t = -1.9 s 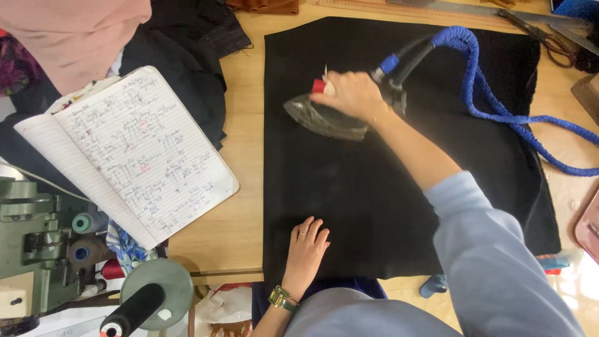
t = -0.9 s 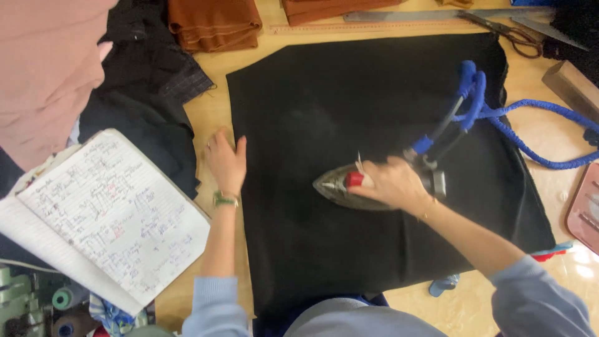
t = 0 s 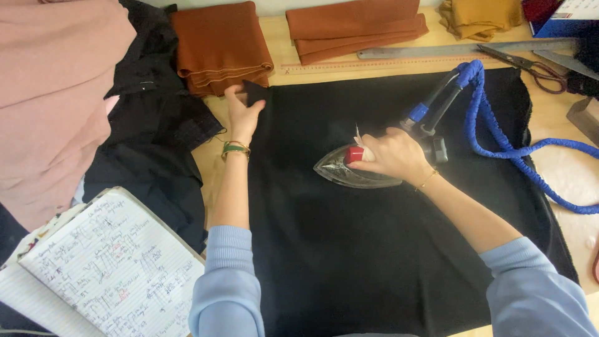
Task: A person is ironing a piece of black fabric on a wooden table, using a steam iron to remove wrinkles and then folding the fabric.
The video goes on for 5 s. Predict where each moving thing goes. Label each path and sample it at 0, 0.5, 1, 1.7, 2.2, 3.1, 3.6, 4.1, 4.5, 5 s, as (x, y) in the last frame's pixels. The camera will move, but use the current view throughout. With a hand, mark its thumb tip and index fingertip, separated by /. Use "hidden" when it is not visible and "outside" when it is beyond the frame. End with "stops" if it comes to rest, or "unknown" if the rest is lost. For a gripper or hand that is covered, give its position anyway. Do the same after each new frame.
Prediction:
steam iron with red handle and blue hose: (376, 163) (359, 132) (345, 127) (326, 226) (309, 145) (307, 130) (335, 227) (361, 297) (374, 267) (335, 129)
left hand: (264, 99)/(238, 84) (329, 188)/(318, 162) (312, 277)/(289, 254) (282, 304)/(259, 289) (269, 312)/(263, 307) (271, 305)/(263, 306) (267, 304)/(263, 305) stops
right hand: (351, 165)/(369, 150) (330, 123)/(354, 109) (311, 111)/(337, 103) (289, 228)/(311, 203) (268, 134)/(298, 118) (268, 118)/(294, 111) (305, 233)/(318, 207) (339, 327)/(349, 292) (350, 278)/(352, 250) (298, 117)/(320, 103)

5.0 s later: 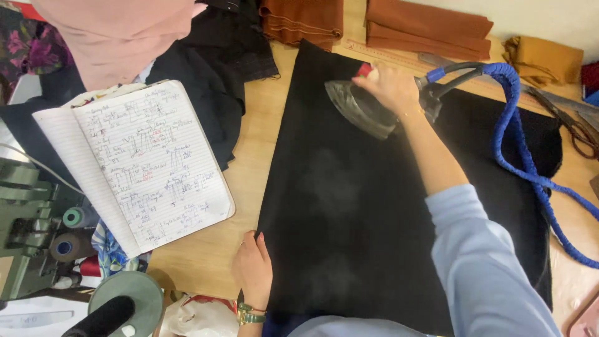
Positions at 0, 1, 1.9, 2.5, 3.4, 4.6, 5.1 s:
steam iron with red handle and blue hose: (379, 103) (359, 125) (429, 245) (425, 117) (425, 112) (471, 270) (510, 212)
left hand: (260, 235)/(255, 237) (295, 237)/(277, 214) (340, 241)/(324, 215) (359, 252)/(350, 225) (359, 251)/(350, 225) (393, 308)/(389, 277) (442, 311)/(440, 281)
right hand: (352, 79)/(374, 75) (332, 105)/(351, 101) (401, 240)/(419, 221) (405, 89)/(427, 80) (399, 89)/(424, 85) (448, 261)/(465, 249) (487, 194)/(509, 185)

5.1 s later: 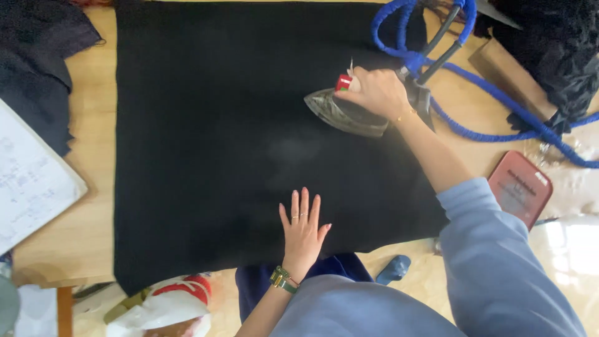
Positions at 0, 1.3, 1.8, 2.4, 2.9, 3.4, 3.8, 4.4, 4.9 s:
steam iron with red handle and blue hose: (365, 109) (424, 174) (418, 144) (441, 198) (422, 185) (442, 196) (412, 176) (381, 126) (391, 158)
left hand: (329, 225)/(318, 196) (428, 247)/(442, 242) (433, 253)/(437, 248) (462, 282)/(464, 276) (460, 277)/(464, 275) (454, 275)/(461, 271) (421, 258)/(428, 242) (420, 258)/(418, 245) (420, 261)/(424, 244)
right hand: (336, 96)/(359, 81) (399, 191)/(420, 170) (393, 149)/(412, 129) (436, 233)/(440, 207) (426, 221)/(422, 195) (453, 238)/(445, 213) (384, 191)/(400, 169) (351, 119)/(374, 101) (363, 165)/(380, 142)

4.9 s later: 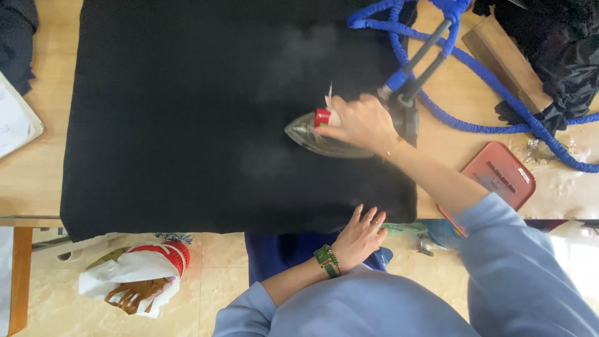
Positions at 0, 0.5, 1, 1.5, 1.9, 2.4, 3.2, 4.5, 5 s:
steam iron with red handle and blue hose: (348, 130) (358, 172) (370, 100) (377, 116) (387, 170) (363, 188) (330, 166) (263, 166) (265, 177)
left hand: (376, 246)/(382, 230) (373, 236)/(362, 236) (338, 217)/(332, 211) (308, 182)/(305, 166) (290, 170)/(275, 147) (270, 173)/(250, 151) (231, 182)/(204, 169) (151, 195)/(122, 188) (158, 191)/(127, 184)
right hand: (317, 134)/(339, 112) (326, 185)/(346, 162) (344, 98)/(369, 76) (352, 119)/(375, 95) (365, 193)/(383, 165) (334, 207)/(355, 182) (291, 182)/(311, 157) (208, 184)/(229, 157) (209, 198)/(228, 167)

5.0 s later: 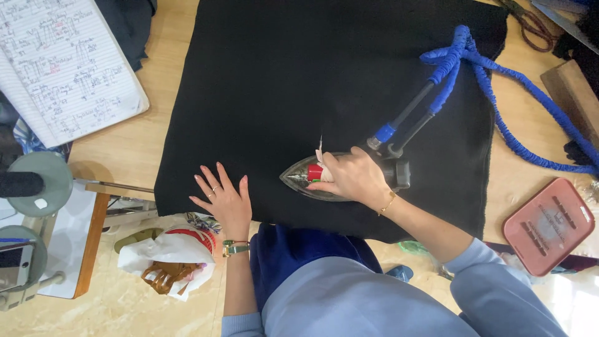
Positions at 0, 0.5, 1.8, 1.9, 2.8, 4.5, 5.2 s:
steam iron with red handle and blue hose: (342, 177) (374, 199) (568, 234) (575, 230) stops
large piece of black fabric: (337, 108) (337, 108) (340, 111) (338, 107) (331, 113) (375, 133) (365, 135)
left hand: (245, 175)/(219, 165) (262, 172)/(232, 161) (325, 145)/(327, 152) (385, 152)/(380, 157) (288, 23)/(283, 3) (317, 68)/(305, 61) (285, 39)/(289, 37)
right hand: (307, 189)/(327, 163) (359, 206)/(365, 190) (513, 186)/(533, 156) (467, 166)/(470, 145) (402, 163)/(419, 165) outside outside

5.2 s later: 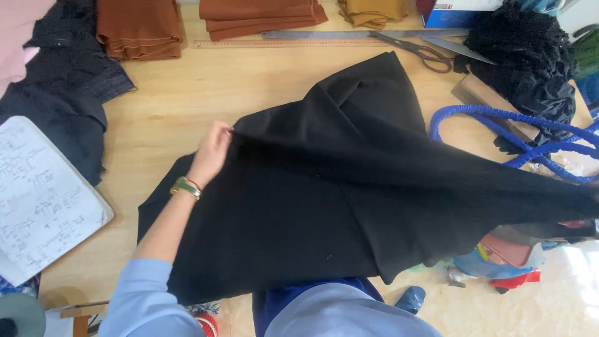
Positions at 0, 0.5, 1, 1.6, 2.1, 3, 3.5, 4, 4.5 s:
large piece of black fabric: (323, 187) (206, 201) (239, 155) (231, 149) (233, 156) (256, 170) (217, 158) (215, 79) (244, 164)
right hand: (554, 206)/(558, 198) (477, 239)/(479, 232) (442, 178)/(442, 179) (370, 189)/(376, 175) (390, 157)/(404, 146) (465, 213)/(458, 185) (356, 100)/(355, 97) outside (394, 136)/(386, 135)

